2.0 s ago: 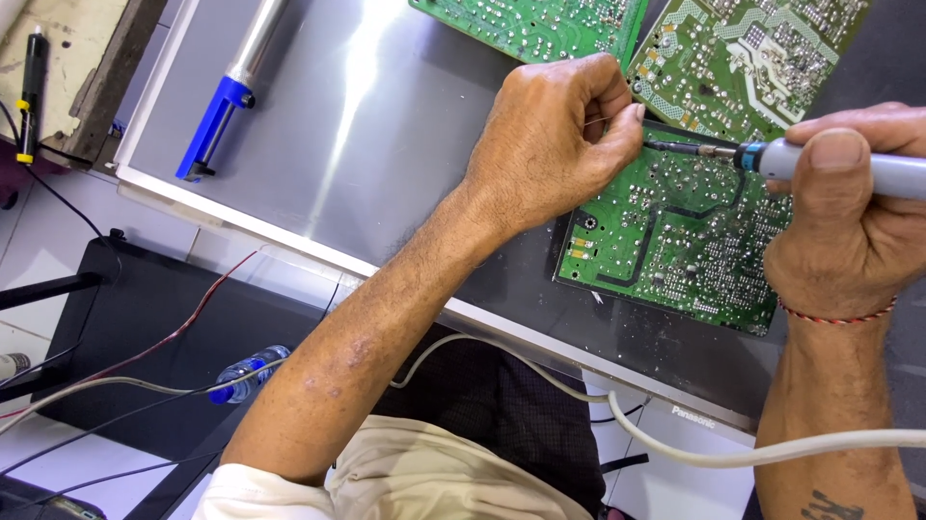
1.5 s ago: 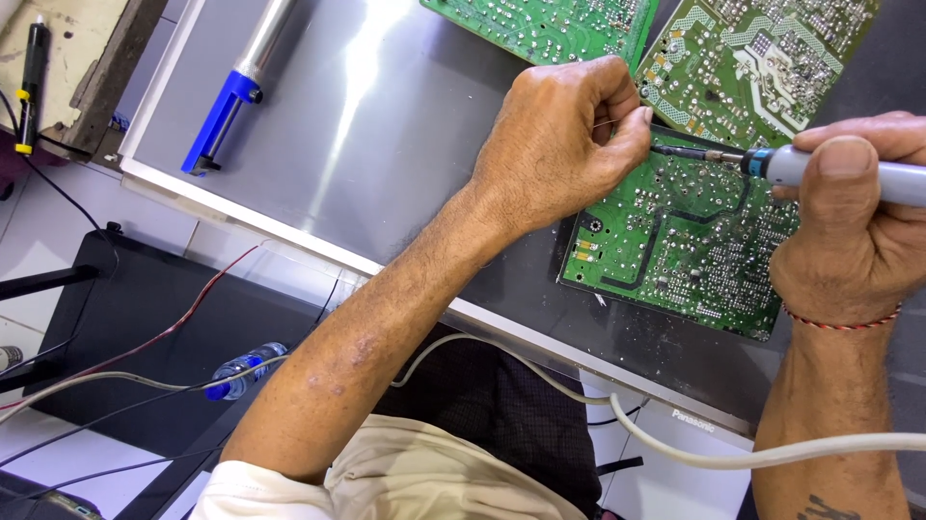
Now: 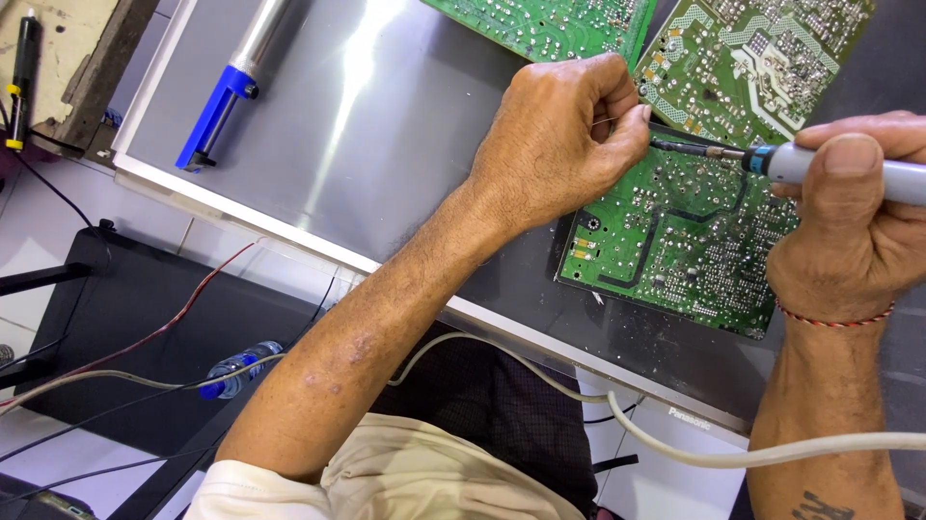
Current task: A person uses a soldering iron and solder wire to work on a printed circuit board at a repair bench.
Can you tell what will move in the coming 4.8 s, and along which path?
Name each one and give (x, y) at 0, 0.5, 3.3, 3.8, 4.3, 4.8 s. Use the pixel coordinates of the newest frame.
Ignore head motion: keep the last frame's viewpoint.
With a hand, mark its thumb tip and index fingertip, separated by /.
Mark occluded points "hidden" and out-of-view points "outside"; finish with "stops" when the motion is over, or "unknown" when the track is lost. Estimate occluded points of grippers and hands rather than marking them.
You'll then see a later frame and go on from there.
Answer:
grey and blue soldering iron: (784, 162) (784, 165) outside outside outside outside
thin solder wire: (634, 114) (634, 114) (642, 116) (647, 112) (648, 112) (652, 120)
left hand: (632, 116)/(609, 132) (633, 117)/(608, 134) (641, 111)/(601, 140) (653, 109)/(612, 139) (657, 112)/(620, 141) (639, 126)/(626, 151)
right hand: (858, 143)/(820, 146) (854, 147)/(823, 148) outside outside outside outside

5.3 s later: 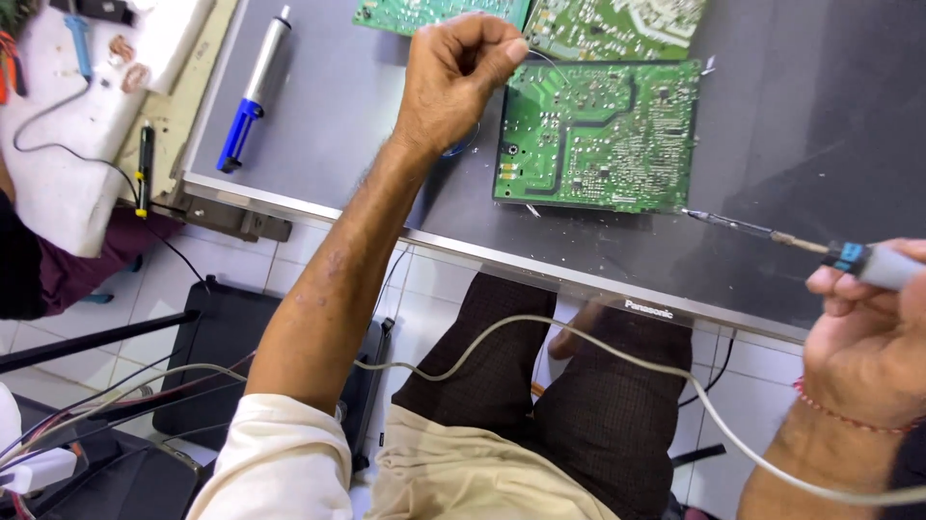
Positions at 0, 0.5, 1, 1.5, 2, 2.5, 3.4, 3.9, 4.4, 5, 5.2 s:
grey and blue soldering iron: (872, 263) (752, 186) (767, 200) (736, 194) (716, 189) (712, 191) (708, 191) (710, 193) (728, 196) (717, 196) (716, 196)
thin solder wire: (521, 51) (540, 96) (538, 120) (539, 119) (541, 119) (540, 123) (541, 127) (541, 129) (541, 126) (554, 131) (552, 131)
left hand: (524, 39)/(519, 52) (546, 93)/(523, 103) (554, 128)/(530, 133) (550, 129)/(523, 132) (549, 129)/(526, 132) (547, 134)/(525, 136) (549, 137)/(526, 141) stops
right hand: (921, 273)/(881, 250) (798, 166)/(794, 170) (811, 186)/(791, 186) (774, 179)/(769, 188) (750, 174)/(758, 182) (740, 181)/(753, 185) (735, 180)/(747, 188) (737, 184)/(752, 190) (760, 188)/(770, 193) (748, 184)/(764, 196) (747, 184)/(760, 191)

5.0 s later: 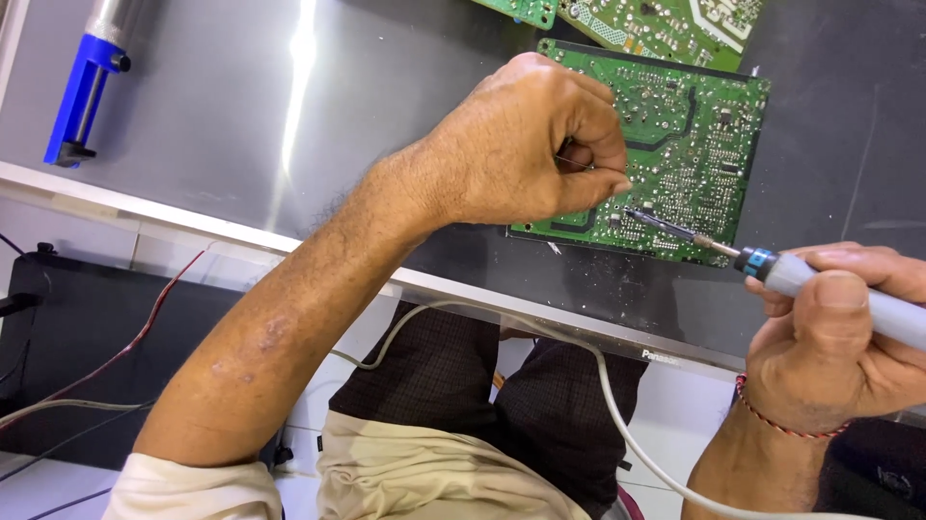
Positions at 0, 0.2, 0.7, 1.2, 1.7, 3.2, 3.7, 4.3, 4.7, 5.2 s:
left hand: (619, 183)/(589, 186) (614, 181)/(583, 188) (600, 183)/(576, 191) (608, 182)/(582, 194) (605, 188)/(585, 197) (607, 191)/(585, 200) (609, 190)/(590, 198) (629, 196)/(600, 198) (624, 195)/(602, 197) (621, 195)/(596, 199)
right hand: (840, 277)/(830, 276) (834, 272)/(828, 271) (819, 265)/(814, 257) (823, 265)/(816, 262) (822, 266)/(817, 263) (809, 270)/(810, 269) (815, 276)/(815, 276) (851, 290)/(845, 285) (829, 282)/(834, 275) (816, 276)/(826, 274)

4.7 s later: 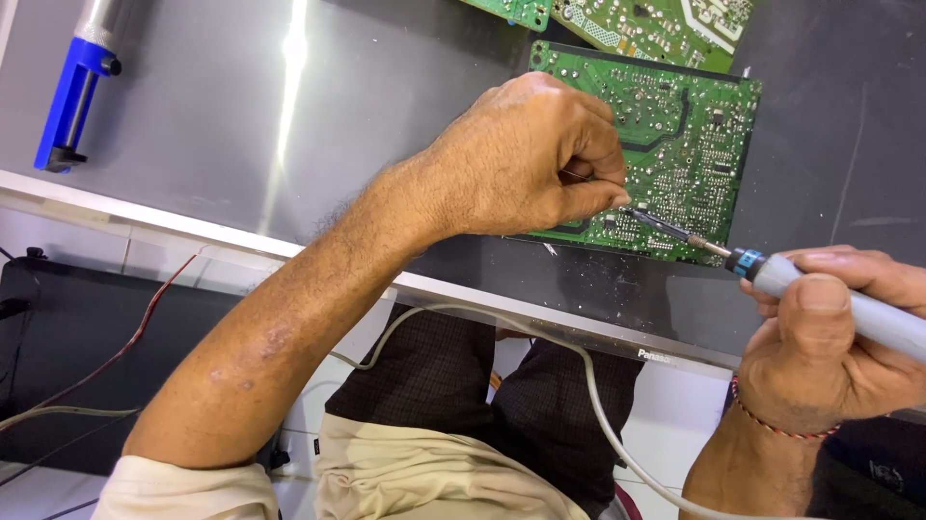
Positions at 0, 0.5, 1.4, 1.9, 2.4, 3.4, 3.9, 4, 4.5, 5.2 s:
grey and blue soldering iron: (771, 273) (764, 271) (765, 273) (808, 294) (784, 281) (777, 267) (779, 268) (774, 267) (776, 269) (783, 271)
left hand: (619, 197)/(597, 199) (616, 197)/(591, 201) (619, 199)/(594, 201) (641, 191)/(602, 188) (632, 186)/(606, 193) (619, 194)/(585, 199) (619, 194)/(588, 200) (615, 194)/(585, 199) (621, 197)/(591, 202) (612, 194)/(586, 198)
right hand: (820, 282)/(825, 275) (808, 276)/(817, 273) (805, 278)/(815, 276) (861, 301)/(847, 298) (831, 288)/(838, 286) (826, 272)/(824, 262) (820, 274)/(824, 266) (818, 271)/(821, 264) (815, 271)/(823, 263) (828, 279)/(828, 269)

